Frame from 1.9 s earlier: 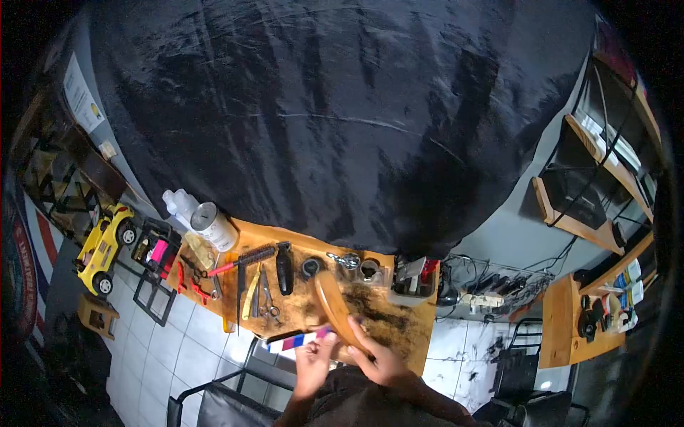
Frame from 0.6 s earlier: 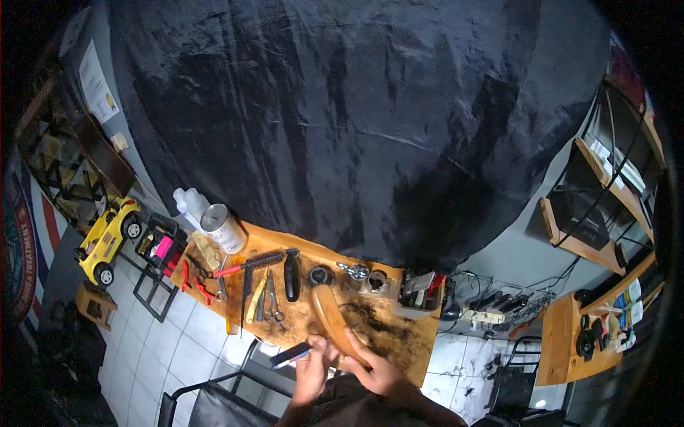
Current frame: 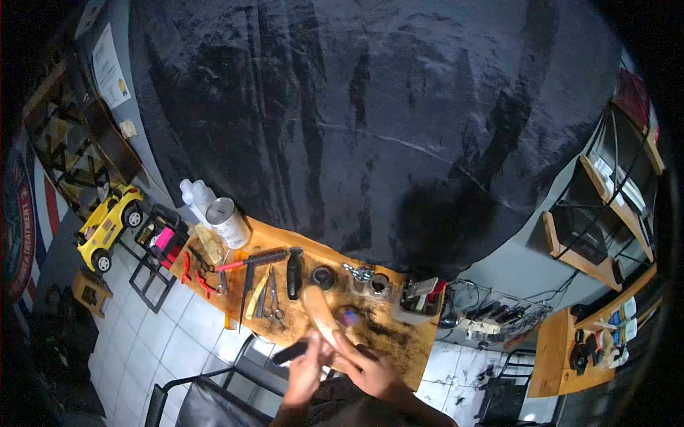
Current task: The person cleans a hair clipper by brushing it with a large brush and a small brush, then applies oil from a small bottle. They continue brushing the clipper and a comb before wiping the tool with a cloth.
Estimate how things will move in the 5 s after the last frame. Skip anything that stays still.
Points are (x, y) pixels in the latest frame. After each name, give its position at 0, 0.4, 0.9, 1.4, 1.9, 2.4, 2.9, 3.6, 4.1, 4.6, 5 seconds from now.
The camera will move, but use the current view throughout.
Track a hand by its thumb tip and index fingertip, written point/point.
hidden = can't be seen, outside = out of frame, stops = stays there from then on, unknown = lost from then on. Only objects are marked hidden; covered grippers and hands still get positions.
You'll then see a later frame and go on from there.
large wooden brush: (321, 315) (332, 319) (330, 349) (327, 331) (339, 320) (315, 377) (350, 317) (360, 314) (352, 318) (359, 324) (316, 405)
small striped brush: (305, 345) (290, 336) (281, 328) (268, 348) (289, 349) (283, 333) (319, 359) (317, 355) (323, 364) (334, 373) (333, 348)
left hand: (315, 336)/(327, 338) (299, 324)/(307, 314) (265, 331)/(277, 315) (271, 335)/(285, 320) (293, 339)/(305, 329) (294, 329)/(305, 334) (330, 366)/(328, 350) (308, 352)/(318, 339) (314, 350)/(328, 340) (328, 358)/(343, 352) (321, 336)/(342, 342)
right hand: (338, 363)/(337, 336) (342, 364)/(345, 336) (340, 382)/(350, 353) (336, 365)/(348, 339) (341, 361)/(355, 335) (336, 396)/(333, 367) (361, 352)/(368, 330) (368, 352)/(379, 332) (365, 353)/(376, 329) (375, 359)/(385, 335) (356, 410)/(352, 387)

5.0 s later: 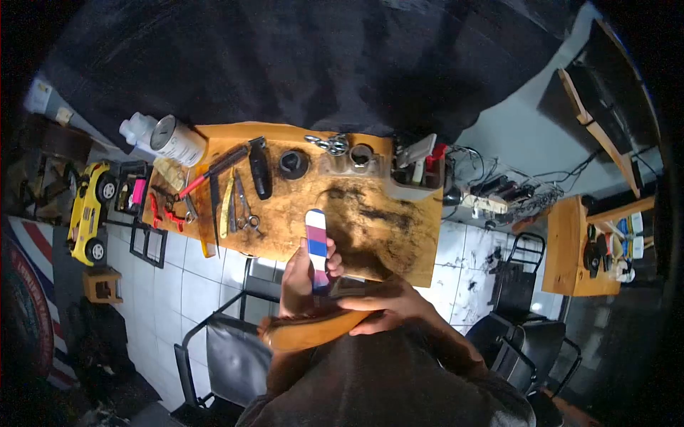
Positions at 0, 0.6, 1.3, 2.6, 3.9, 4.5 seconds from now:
large wooden brush: (310, 331) (439, 202) (457, 183) (450, 177) (306, 230) (311, 186)
small striped brush: (317, 249) (362, 271) (390, 134) (402, 134) stops
left hand: (297, 238)/(326, 240) (372, 251)/(385, 242) (409, 139)/(398, 112) (388, 111)/(389, 103) (276, 256)/(274, 249) (279, 193)/(262, 169)
right hand: (359, 329)/(348, 299) (432, 247)/(440, 227) (451, 225)/(447, 212) (444, 221)/(445, 203) (326, 270)/(334, 250) (325, 232)/(333, 211)

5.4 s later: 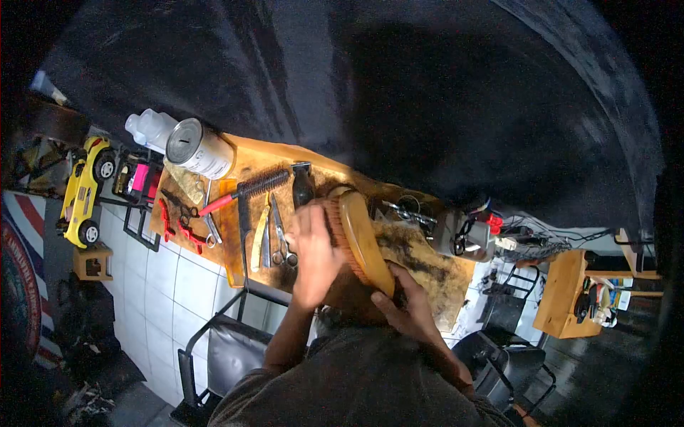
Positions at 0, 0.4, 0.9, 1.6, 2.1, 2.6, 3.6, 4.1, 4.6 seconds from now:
large wooden brush: (360, 240) (385, 256) (420, 270) (380, 298) (380, 298) (390, 305) (416, 325) (452, 292) (434, 302)
round black clipper stand: (344, 254) (346, 280) (371, 301) (340, 300) (334, 307) (349, 314) (379, 325) (408, 335) (407, 331)
left hand: (344, 239)/(327, 207) (367, 297)/(349, 262) (347, 300)/(378, 294) (335, 311)/(340, 279) (333, 329)/(325, 281) (364, 333)/(364, 298) (342, 352)/(373, 307) (378, 354)/(406, 312) (382, 346)/(398, 316)
right hand: (376, 293)/(383, 265) (381, 311)/(394, 284) (407, 326)/(418, 298) (401, 339)/(406, 314) (393, 343)/(401, 316) (401, 345)/(411, 321) (438, 347)/(444, 324) (467, 324)/(468, 295) (461, 336)/(455, 301)

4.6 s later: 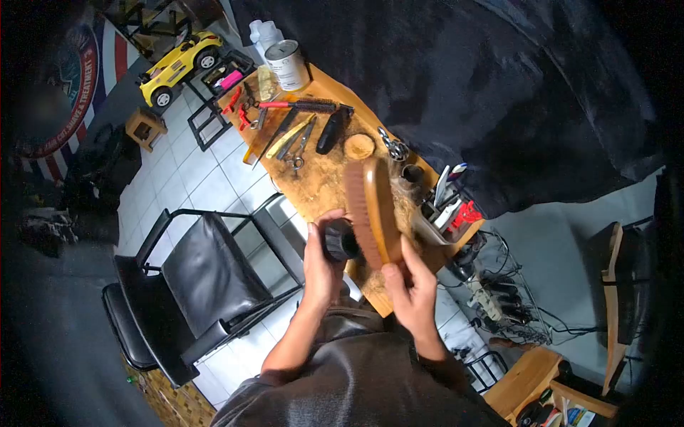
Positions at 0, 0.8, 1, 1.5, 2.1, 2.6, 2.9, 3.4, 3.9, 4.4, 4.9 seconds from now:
large wooden brush: (374, 213) (346, 190) (329, 203) (378, 205) (373, 182) (321, 174) (319, 181) (318, 187) (314, 188) (314, 189) (328, 192)
round black clipper stand: (339, 239) (298, 230) (289, 217) (317, 234) (325, 233) (300, 191) (293, 174) hidden hidden hidden hidden
left hand: (309, 222)/(339, 213) (303, 234)/(308, 209) (292, 217)/(292, 194) (313, 239)/(319, 215) (324, 229)/(320, 228) (285, 165)/(307, 169) (289, 163)/(306, 158) (306, 179)/(306, 156) (300, 177)/(316, 167) (294, 160)/(321, 162) (304, 171)/(318, 158)
right hand: (381, 268)/(396, 238) (324, 234)/(337, 226) (313, 240)/(325, 239) (346, 247)/(374, 238) (355, 221)/(375, 213) (325, 215)/(343, 192) (326, 226)/(343, 201) (318, 233)/(335, 206) (322, 229)/(338, 202) (324, 228)/(341, 200) (324, 235)/(343, 211)

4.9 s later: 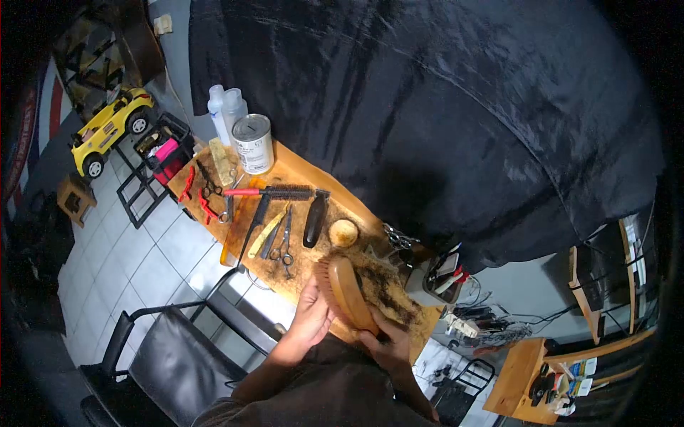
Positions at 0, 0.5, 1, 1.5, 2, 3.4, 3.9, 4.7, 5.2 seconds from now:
large wooden brush: (347, 294) (343, 296) (347, 283) (350, 280) (367, 266) (351, 298) (353, 296) (374, 286) (375, 281)
round black clipper stand: hidden hidden hidden hidden (338, 278) (336, 259) (329, 257) (321, 253) (333, 265)
left hand: (328, 281)/(330, 262) (336, 291)/(330, 266) (321, 269)/(320, 245) (317, 270)/(320, 251) (322, 269)/(330, 246) (338, 274)/(328, 266) (327, 273)/(319, 264) (312, 266)/(306, 253) (331, 279)/(322, 267)
right hand: (357, 334)/(367, 308) (361, 336)/(370, 309) (363, 325)/(376, 297) (365, 326)/(377, 299) (374, 315)/(388, 290) (369, 331)/(374, 300) (369, 331)/(371, 303) (382, 325)/(394, 299) (382, 325)/(392, 298)

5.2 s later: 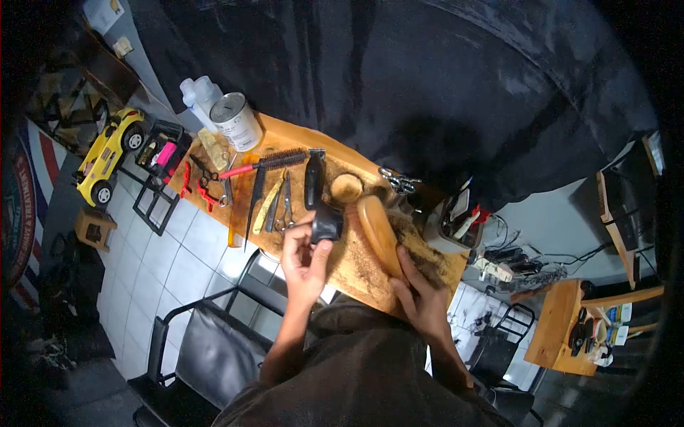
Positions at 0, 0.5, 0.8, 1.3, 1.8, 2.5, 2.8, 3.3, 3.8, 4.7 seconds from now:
large wooden brush: (379, 235) (368, 249) (371, 248) (354, 258) (353, 256) (370, 232) (359, 251) (354, 253) (362, 244) (387, 211)
round black clipper stand: (326, 224) (334, 238) (326, 239) (322, 256) (332, 258) (345, 261) (342, 258) (337, 253) (332, 249) (359, 263)
left hand: (327, 240)/(315, 229) (339, 256)/(323, 251) (310, 242)/(311, 229) (332, 251)/(323, 232) (325, 246)/(324, 234) (336, 254)/(335, 236) (327, 241)/(315, 217) (330, 247)/(325, 225) (337, 251)/(330, 224) (357, 266)/(360, 234)
right hand: (395, 283)/(401, 251) (387, 293)/(393, 260) (391, 290)/(398, 257) (381, 295)/(386, 263) (381, 302)/(385, 268) (386, 281)/(395, 250) (381, 296)/(386, 267) (372, 302)/(378, 270) (381, 293)/(388, 261) (397, 261)/(408, 231)

